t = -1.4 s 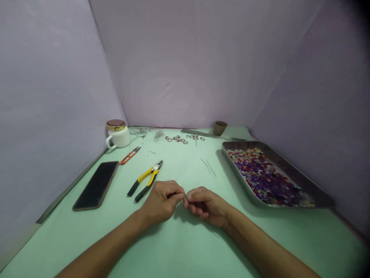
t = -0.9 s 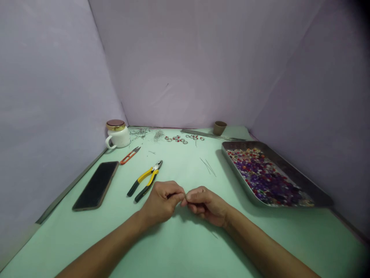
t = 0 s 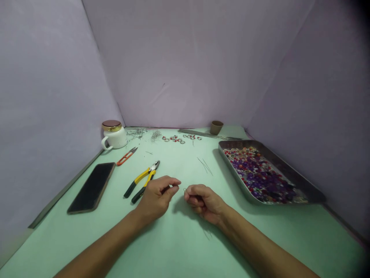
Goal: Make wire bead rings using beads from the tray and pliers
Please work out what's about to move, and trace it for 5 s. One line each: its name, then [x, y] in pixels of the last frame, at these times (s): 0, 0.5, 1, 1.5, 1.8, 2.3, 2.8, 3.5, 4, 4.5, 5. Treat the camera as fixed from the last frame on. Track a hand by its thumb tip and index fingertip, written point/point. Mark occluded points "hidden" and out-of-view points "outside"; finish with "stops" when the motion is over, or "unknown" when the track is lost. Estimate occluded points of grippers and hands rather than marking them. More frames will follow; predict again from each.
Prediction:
long thin bent wire: [185, 192] [186, 197] [183, 199] [178, 198] [180, 194] [178, 198] [178, 194] [178, 197] stops
left hand: [177, 188]/[181, 187] [175, 199]/[186, 200] [176, 200]/[181, 204] [176, 196]/[177, 202] [180, 189]/[179, 195] [179, 192]/[175, 201] [179, 187]/[178, 192] [179, 188]/[178, 193] [179, 201]/[179, 201] [177, 202]/[179, 206] [178, 200]/[178, 207]
right hand: [189, 193]/[187, 198] [190, 200]/[189, 206] [187, 204]/[186, 210] [183, 201]/[182, 210] [184, 196]/[181, 201] [180, 200]/[180, 211] [179, 190]/[178, 202] [178, 195]/[181, 200] [180, 190]/[181, 194] [179, 191]/[181, 197] [179, 193]/[182, 197]

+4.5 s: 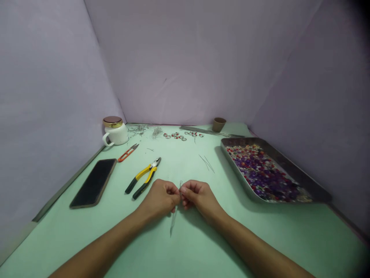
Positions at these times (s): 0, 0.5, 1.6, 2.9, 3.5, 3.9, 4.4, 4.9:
long thin bent wire: [179, 194] [180, 194] [178, 193] [178, 191] [179, 195] [179, 191] [179, 194] [187, 188]
left hand: [178, 199]/[179, 203] [179, 197]/[179, 203] [177, 201]/[180, 200] [169, 196]/[170, 198] [179, 194]/[179, 196] [177, 191]/[175, 193] [171, 180]/[168, 182] [163, 174]/[161, 176]
right hand: [179, 188]/[182, 194] [180, 189]/[182, 194] [179, 189]/[181, 190] [183, 185]/[186, 190] [177, 197]/[177, 178] [184, 193]/[181, 181] [191, 201]/[188, 194] [203, 196]/[203, 195]

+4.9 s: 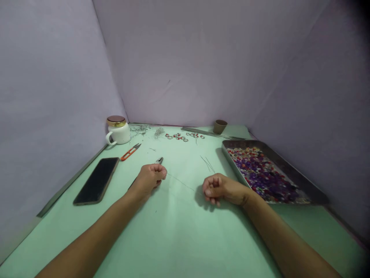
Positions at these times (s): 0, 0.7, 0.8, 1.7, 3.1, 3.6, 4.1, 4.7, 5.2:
yellow and black pliers: [157, 163] [157, 163] [157, 163] [157, 163] [157, 163] [154, 168] [154, 169] [165, 172] [169, 174]
long thin bent wire: [190, 188] [184, 182] [185, 196] [191, 194] [203, 167] [203, 166] stops
left hand: [166, 173]/[164, 175] [162, 168]/[158, 171] [169, 177]/[166, 178] [183, 196]/[184, 197] [155, 182]/[150, 176] [147, 186]/[148, 179] [149, 186]/[150, 179] [161, 187]/[168, 182] [163, 189]/[171, 184]
right hand: [205, 196]/[204, 194] [197, 208]/[205, 211] [199, 194]/[205, 200] [189, 186]/[190, 188] [207, 164]/[207, 167] [206, 165]/[206, 167] [206, 165]/[206, 167] [210, 163]/[209, 166] [209, 164]/[206, 165]

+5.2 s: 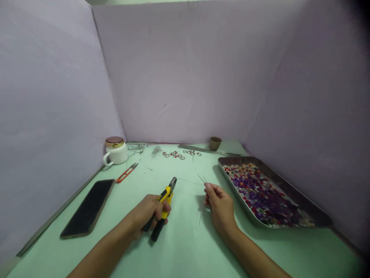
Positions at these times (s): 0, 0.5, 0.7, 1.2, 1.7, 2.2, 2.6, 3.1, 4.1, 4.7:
yellow and black pliers: [165, 200] [166, 201] [166, 201] [172, 207] [179, 212] [174, 207] [178, 210] [174, 206] [154, 189] [139, 194]
long thin bent wire: [202, 185] [201, 185] [202, 186] [202, 186] [196, 189] [197, 189] [198, 188] [199, 188] [200, 192] [178, 216]
left hand: [160, 216]/[167, 210] [160, 220]/[167, 212] [161, 219]/[166, 211] [164, 227]/[173, 220] [170, 236]/[179, 226] [167, 231]/[174, 222] [168, 234]/[178, 225] [167, 228]/[176, 217] [149, 205]/[152, 204] [170, 202]/[170, 204]
right hand: [206, 185]/[204, 186] [206, 185]/[204, 187] [205, 186]/[205, 190] [205, 186]/[205, 191] [199, 188]/[198, 191] [201, 189]/[200, 193] [201, 188]/[199, 191] [203, 188]/[202, 193] [202, 189]/[205, 195] [184, 216]/[179, 209]

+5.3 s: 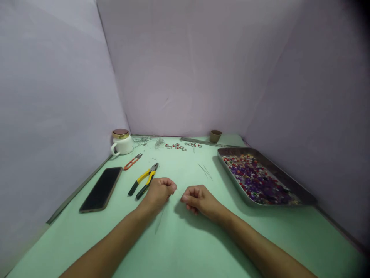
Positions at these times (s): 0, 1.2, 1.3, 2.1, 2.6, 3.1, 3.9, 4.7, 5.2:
yellow and black pliers: [146, 178] [146, 178] [146, 178] [146, 178] [150, 176] [158, 174] [169, 185] stops
long thin bent wire: [176, 196] [182, 191] stops
short thin wire piece: hidden hidden hidden [203, 162] [182, 181] [186, 172] [187, 172] [188, 171] [187, 178]
left hand: [177, 187]/[174, 190] [178, 186]/[179, 182] [176, 185]/[177, 183] [174, 187]/[177, 187] [144, 191]/[146, 185] [162, 182]/[163, 182] [170, 200]/[174, 194] [167, 201]/[173, 197] [161, 201]/[170, 197]
right hand: [181, 198]/[185, 203] [203, 168]/[202, 167] [202, 167]/[203, 168] [204, 164]/[201, 163] [185, 182]/[182, 181] [187, 174]/[188, 176] [191, 174]/[187, 172] [191, 174]/[187, 172] [189, 177]/[187, 180]

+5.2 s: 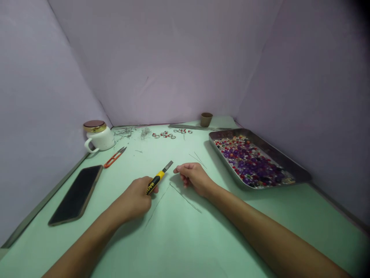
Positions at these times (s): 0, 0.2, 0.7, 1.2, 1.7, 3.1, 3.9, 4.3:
yellow and black pliers: [155, 182] [156, 182] [159, 177] [154, 186] [156, 190] [156, 190] [158, 185] [154, 186]
left hand: [145, 200]/[156, 194] [145, 198]/[153, 194] [147, 195]/[155, 188] [152, 209]/[162, 193] [152, 209]/[162, 195] [152, 207]/[161, 196] [158, 202]/[161, 195] [150, 201]/[156, 191]

